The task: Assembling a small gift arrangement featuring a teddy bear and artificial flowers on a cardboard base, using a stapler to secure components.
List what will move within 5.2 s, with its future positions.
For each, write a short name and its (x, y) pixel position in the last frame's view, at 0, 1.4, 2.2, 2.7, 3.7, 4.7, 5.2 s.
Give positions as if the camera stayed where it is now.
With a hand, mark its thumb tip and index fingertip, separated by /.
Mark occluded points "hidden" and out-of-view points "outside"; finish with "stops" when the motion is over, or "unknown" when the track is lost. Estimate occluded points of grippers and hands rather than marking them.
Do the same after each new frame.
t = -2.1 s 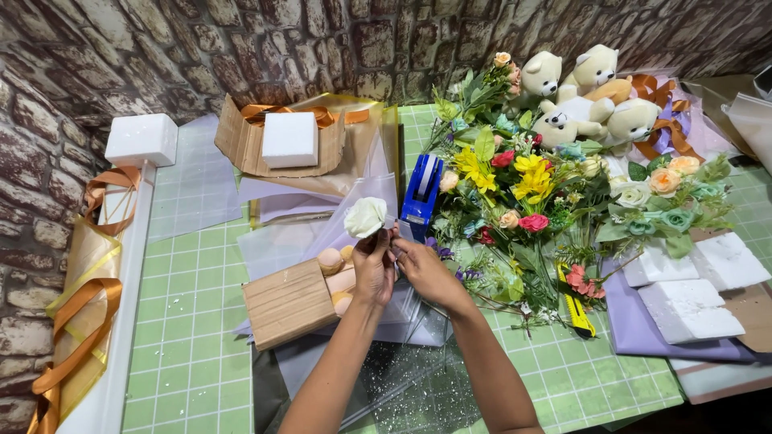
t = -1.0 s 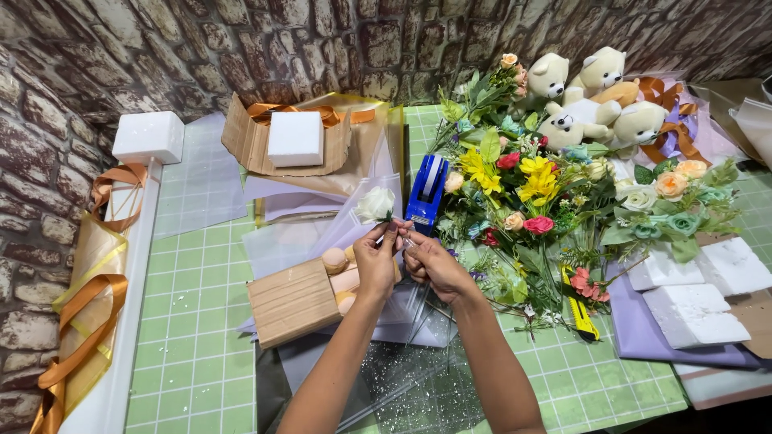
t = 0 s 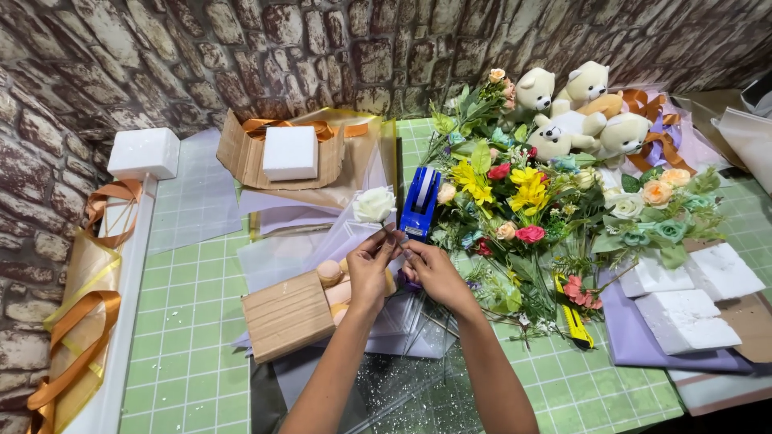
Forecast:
white artificial rose: (374, 206) (341, 220) (332, 222) (353, 211) (391, 262) (375, 271) (360, 286)
left hand: (394, 235)/(393, 225) (395, 232)/(392, 228) (390, 233)/(385, 226) (362, 254)/(363, 239) (274, 290)/(258, 276) (275, 292)/(266, 283) (275, 292)/(268, 286)
right hand: (406, 253)/(392, 259) (407, 246)/(391, 245) (415, 251)/(401, 254) (392, 257)/(383, 255) (374, 271)/(375, 281) (352, 285)/(362, 292) (337, 297)/(341, 301)

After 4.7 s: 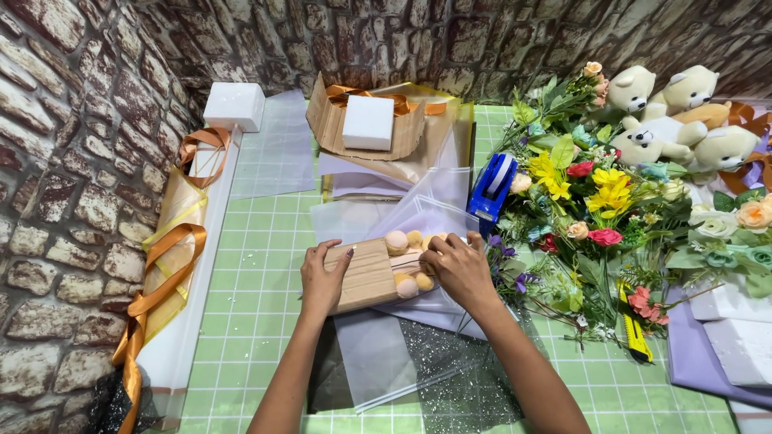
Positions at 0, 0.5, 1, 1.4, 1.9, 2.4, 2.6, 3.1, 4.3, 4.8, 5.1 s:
white artificial rose: (460, 245) (440, 257) (421, 269) (415, 256) (390, 262) (394, 262) (399, 251) stops
purple artificial rose with leaves: hidden hidden hidden hidden hidden hidden hidden hidden (509, 272) (503, 247) (524, 232)
left hand: (351, 251)/(341, 242) (350, 252)/(342, 245) (347, 253)/(339, 248) (351, 255)/(341, 247) (352, 254)/(342, 248) (349, 253)/(330, 231) (376, 250)/(374, 231) (387, 252)/(384, 237) (394, 243)/(389, 230) stops
right hand: (423, 257)/(431, 265) (405, 266)/(409, 270) (431, 281)/(422, 259) (430, 262)/(426, 254) (408, 268)/(397, 260) (429, 271)/(423, 262) (422, 281)/(414, 269) (469, 276)/(463, 273) (551, 266)/(551, 265) (551, 261)/(554, 268) (532, 264)/(524, 271)

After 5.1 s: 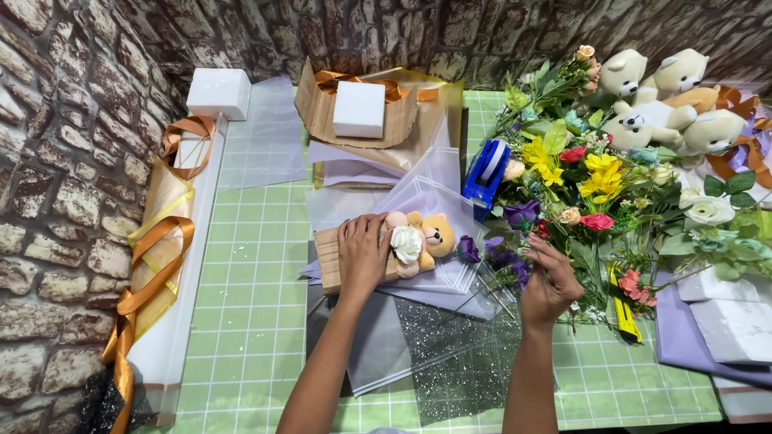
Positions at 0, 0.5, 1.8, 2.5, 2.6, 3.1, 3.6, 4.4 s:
purple artificial rose with leaves: (521, 216) (532, 219) (483, 240) (470, 239) (468, 238) (463, 236) (463, 238) (456, 250)
left hand: (392, 231)/(386, 219) (392, 231)/(386, 218) (403, 244)/(396, 223) (405, 250)/(386, 215) stops
right hand: (529, 248)/(522, 255) (574, 247)/(569, 251) (445, 249)/(435, 253) (429, 249)/(424, 252) (429, 248)/(424, 251) (427, 247)/(421, 249) (423, 249)/(420, 250) (449, 263)/(449, 244)

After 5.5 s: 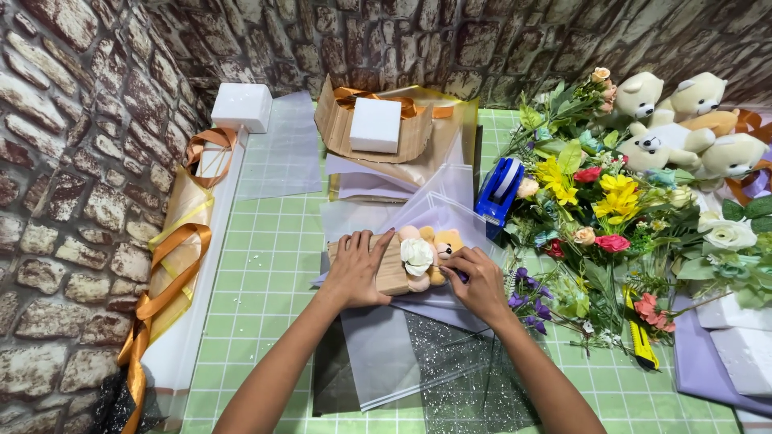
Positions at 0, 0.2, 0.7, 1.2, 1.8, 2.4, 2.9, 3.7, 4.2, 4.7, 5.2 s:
purple artificial rose with leaves: (460, 274) (457, 273) (450, 273) hidden hidden hidden (437, 267) (426, 267) stops
left hand: (387, 302)/(392, 232) (386, 301)/(393, 231) (387, 303)/(393, 230) (387, 303)/(393, 230) (387, 305)/(395, 232) (387, 304)/(395, 232) (388, 304)/(396, 232) (387, 306)/(394, 232) (387, 306)/(393, 233) (391, 307)/(393, 235) (412, 271)/(392, 237)
right hand: (444, 269)/(445, 270) (443, 269)/(444, 271) (436, 266)/(437, 270) (435, 267)/(436, 274) (421, 267)/(424, 274) (421, 272)/(426, 275) (444, 278)/(436, 262) (433, 270)/(426, 269) (435, 280)/(420, 273) (437, 279)/(429, 268) (448, 294)/(431, 282)

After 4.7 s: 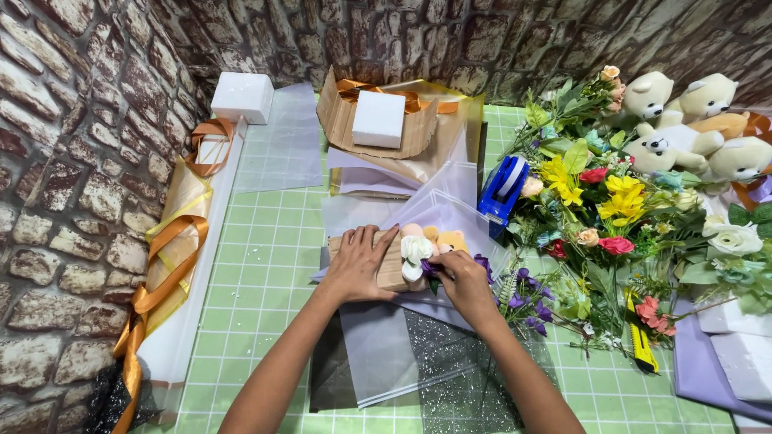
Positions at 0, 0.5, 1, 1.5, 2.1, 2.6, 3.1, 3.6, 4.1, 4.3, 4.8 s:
cardboard base with orange teddy bear: (392, 260) (393, 260) (394, 262) (395, 263) (393, 246) (390, 248) (370, 244) (369, 243) (368, 244) stops
purple artificial rose with leaves: (428, 268) (429, 265) (429, 268) (431, 266) (429, 250) (436, 251) (498, 239) (492, 249) stops
left hand: (393, 302)/(397, 229) (415, 266)/(396, 231) (414, 272)/(398, 231) (410, 282)/(399, 232) (401, 280)/(399, 214) (395, 283)/(393, 219) (389, 284)/(373, 211) (362, 289)/(354, 211) (357, 281)/(358, 215) (357, 282)/(357, 215) (436, 281)/(439, 271)
right hand: (440, 275)/(432, 264) (451, 290)/(434, 277) (424, 284)/(438, 269) (434, 280)/(440, 283) (436, 261)/(437, 263) (442, 265)/(443, 271) (503, 257)/(501, 265) (505, 258)/(534, 250) (413, 260)/(407, 219) (415, 263)/(409, 217) (489, 259)/(497, 247)

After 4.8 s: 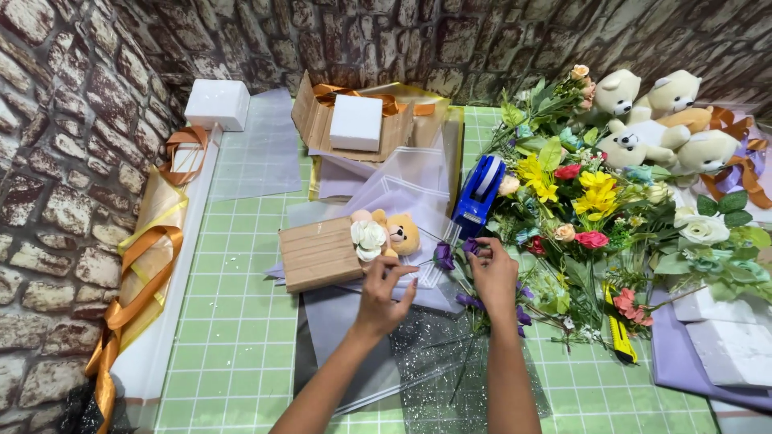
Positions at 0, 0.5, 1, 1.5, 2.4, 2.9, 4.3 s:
purple artificial rose with leaves: (472, 247) (453, 254) (427, 271) (433, 261) (442, 260) (436, 263) (432, 257)
left hand: (416, 279)/(418, 270) (408, 270)/(426, 271) (425, 284)/(422, 274) (426, 287)/(427, 277) (423, 283)/(425, 282) (422, 277)/(428, 287) (420, 281)/(425, 291)
right hand: (469, 256)/(476, 244) (475, 255)/(483, 253) (440, 268)/(441, 255) (426, 274)/(452, 255) (429, 273)/(430, 271) (423, 273)/(433, 263) (424, 273)/(436, 256)

